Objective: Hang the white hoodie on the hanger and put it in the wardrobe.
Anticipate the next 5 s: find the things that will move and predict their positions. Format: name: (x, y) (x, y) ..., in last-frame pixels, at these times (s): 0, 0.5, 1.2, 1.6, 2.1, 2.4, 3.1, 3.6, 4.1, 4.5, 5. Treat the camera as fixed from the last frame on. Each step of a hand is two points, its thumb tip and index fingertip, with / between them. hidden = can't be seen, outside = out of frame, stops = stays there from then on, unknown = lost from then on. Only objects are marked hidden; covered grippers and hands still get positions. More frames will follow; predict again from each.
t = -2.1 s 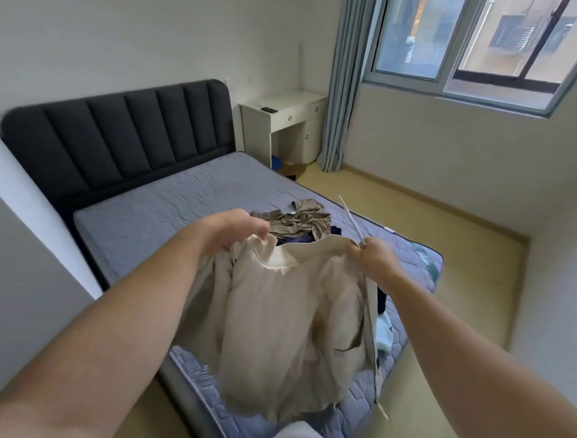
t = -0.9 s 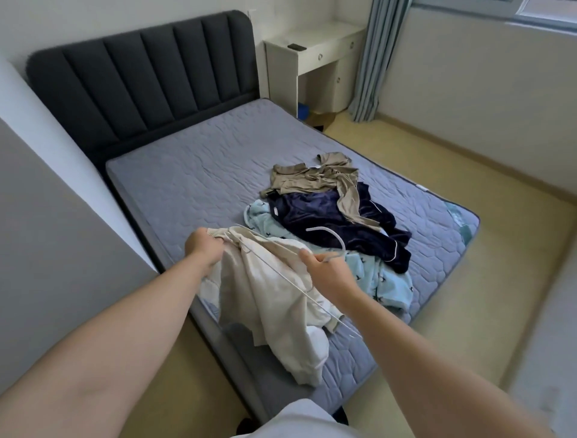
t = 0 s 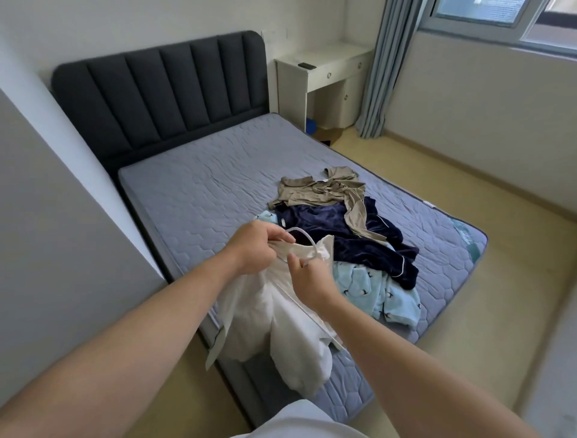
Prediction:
white zip jacket with RUNNER lettering: (275, 321) (249, 294) (253, 264) (262, 271) (259, 274) (255, 291) (263, 288) (249, 294) (246, 299) (251, 302) (252, 278)
white wire hanger: (305, 253) (296, 230) (311, 214) (332, 219) (334, 223) (321, 216) (300, 226) (275, 229) (259, 229) (249, 233) (211, 200)
left hand: (266, 253)/(291, 245) (269, 232)/(283, 233) (211, 174)/(230, 155) (198, 160)/(212, 149) (170, 197)/(175, 184) (269, 231)/(278, 215) (280, 225)/(262, 225) (271, 236)/(228, 231) (259, 231)/(229, 238) (262, 239)/(224, 244) (229, 198)/(197, 216)
right hand: (290, 253)/(300, 278) (284, 209)/(266, 237) (279, 204)/(290, 224) (307, 205)/(317, 236) (312, 214)/(312, 244) (296, 211)/(295, 244) (316, 233)/(300, 234) (294, 303)/(304, 297) (273, 305)/(268, 293) (298, 284)/(297, 288) (292, 185)/(297, 192)

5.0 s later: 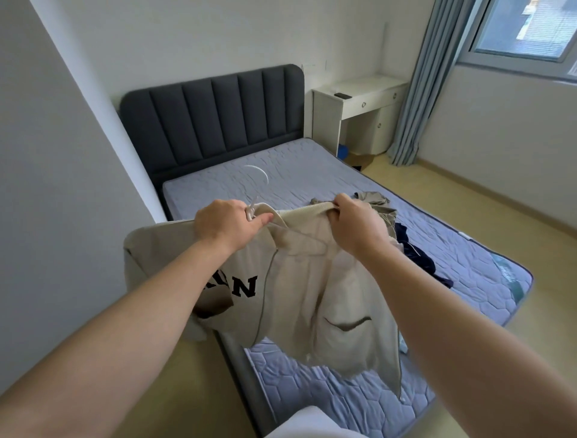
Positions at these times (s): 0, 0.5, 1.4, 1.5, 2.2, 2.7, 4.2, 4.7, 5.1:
white zip jacket with RUNNER lettering: (288, 289) (280, 292) (277, 288) (277, 292) (270, 288) (231, 291) hidden hidden hidden
white wire hanger: (257, 212) (244, 202) (251, 199) (249, 200) (234, 198) (173, 213) hidden hidden hidden
left hand: (274, 212)/(243, 226) (268, 198)/(236, 224) (281, 210)/(243, 219) (281, 208)/(238, 221) (267, 207)/(227, 224) (212, 217)/(168, 241) unknown
right hand: (332, 203)/(336, 211) (306, 232)/(303, 207) (312, 203)/(308, 214) (307, 198)/(303, 209) (346, 257)/(341, 236) (320, 226)/(309, 225) unknown

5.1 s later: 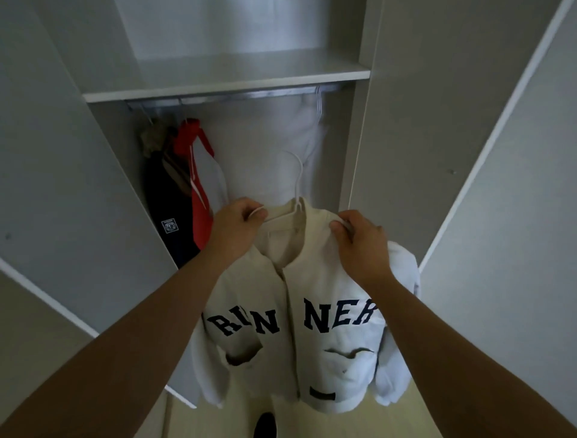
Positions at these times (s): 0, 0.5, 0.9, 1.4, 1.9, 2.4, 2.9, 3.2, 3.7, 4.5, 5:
white zip jacket with RUNNER lettering: (298, 307) (291, 240) (299, 203) (274, 184) (259, 168) (271, 161) (285, 170) (286, 179) (296, 195) (308, 211) (305, 213)
white wire hanger: (297, 208) (301, 181) (295, 153) (272, 129) (273, 111) (278, 111) (280, 117) hidden hidden hidden hidden
left hand: (264, 211)/(263, 215) (284, 191)/(290, 187) (282, 164)/(289, 158) (261, 147)/(251, 140) (248, 127)/(249, 133) (252, 123)/(251, 130) (262, 132)/(263, 135) (265, 153)/(268, 155) (267, 218)/(268, 222) (277, 241)/(277, 242) (278, 245)/(280, 249)
right hand: (335, 220)/(336, 226) (323, 197)/(325, 197) (317, 169)/(318, 172) (286, 140)/(288, 143) (281, 127)/(283, 128) (287, 125)/(290, 127) (295, 134)/(298, 133) (285, 155)/(286, 151) (276, 231)/(277, 229) (295, 244)/(292, 244) (285, 252)/(286, 253)

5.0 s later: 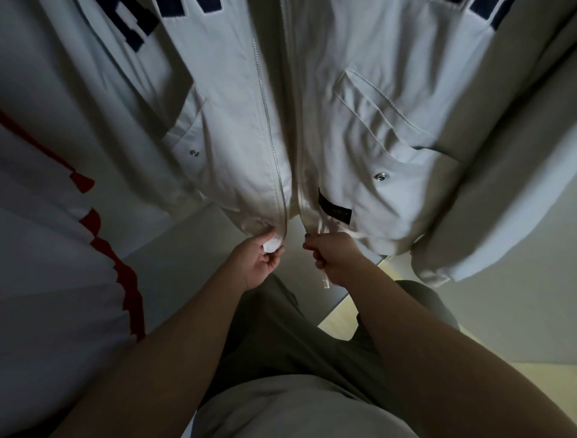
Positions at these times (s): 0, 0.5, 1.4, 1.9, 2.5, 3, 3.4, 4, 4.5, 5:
white zip jacket with RUNNER lettering: (320, 117) (309, 121) (294, 136) (274, 135) (268, 132) (272, 146) (270, 152) (266, 148) stops
left hand: (278, 232)/(279, 235) (271, 247)/(266, 245) (274, 245)/(269, 249) (279, 245)/(284, 238) (250, 253)/(248, 252) (261, 260)/(260, 255) (260, 256)/(256, 251) (263, 259)/(258, 251) (260, 252)/(252, 257) (257, 252)/(251, 252)
right hand: (307, 244)/(307, 243) (304, 247)/(310, 240) (294, 257)/(292, 259) (288, 264)/(285, 254) (271, 263)/(277, 255) (273, 262)/(278, 259) (271, 262)/(272, 257) (266, 262)/(269, 254) stops

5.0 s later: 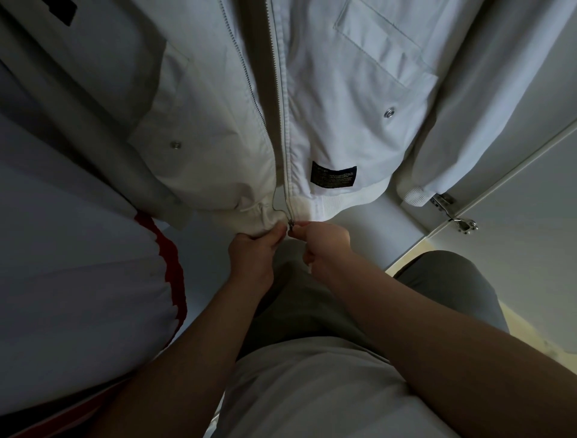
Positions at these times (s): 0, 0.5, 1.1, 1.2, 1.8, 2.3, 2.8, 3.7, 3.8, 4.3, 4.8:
white zip jacket with RUNNER lettering: (293, 108) (294, 107) (293, 107) (295, 106) (292, 98) (290, 67) (296, 54) outside outside outside outside
left hand: (285, 225)/(279, 225) (286, 225)/(278, 225) (291, 230)/(282, 232) (290, 232)/(280, 232) (281, 232)/(276, 241) (283, 220)/(281, 231) (281, 201)/(262, 195) (279, 96)/(283, 117) (286, 71)/(282, 114) outside outside
right hand: (292, 233)/(294, 228) (294, 233)/(296, 230) (293, 231)/(296, 224) (291, 231)/(294, 227) (290, 228)/(288, 236) (290, 203)/(289, 203) (284, 159)/(284, 164) outside outside unknown

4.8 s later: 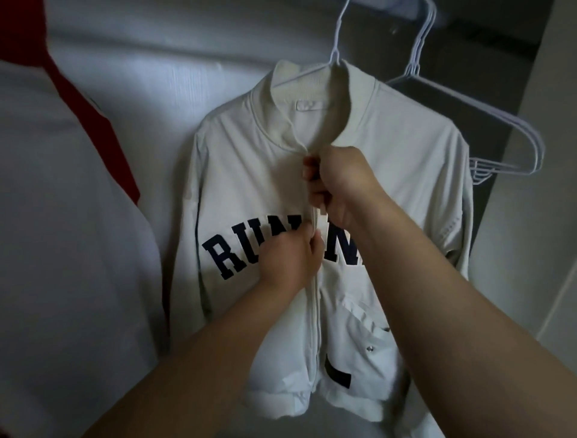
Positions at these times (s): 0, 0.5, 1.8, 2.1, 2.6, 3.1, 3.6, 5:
white zip jacket with RUNNER lettering: (320, 248) (313, 244) (324, 233) (325, 231) (325, 231) (324, 238) (347, 212) (283, 124)
white wire hanger: (334, 61) (332, 61) (329, 64) (329, 64) (329, 64) (329, 64) (327, 39) hidden
left hand: (316, 232)/(304, 245) (219, 89)/(225, 105) (270, 84)/(263, 106) (269, 84)/(261, 109) (251, 98)/(248, 124) (243, 99)/(239, 130) (333, 28)/(332, 50) (213, 31)/(206, 13)
right hand: (318, 165)/(305, 166) (393, 81)/(400, 71) (405, 92)/(402, 113) (391, 85)/(389, 107) (395, 80)/(392, 106) (395, 79)/(393, 97) (382, 95)/(382, 116) (167, 91)/(186, 116)

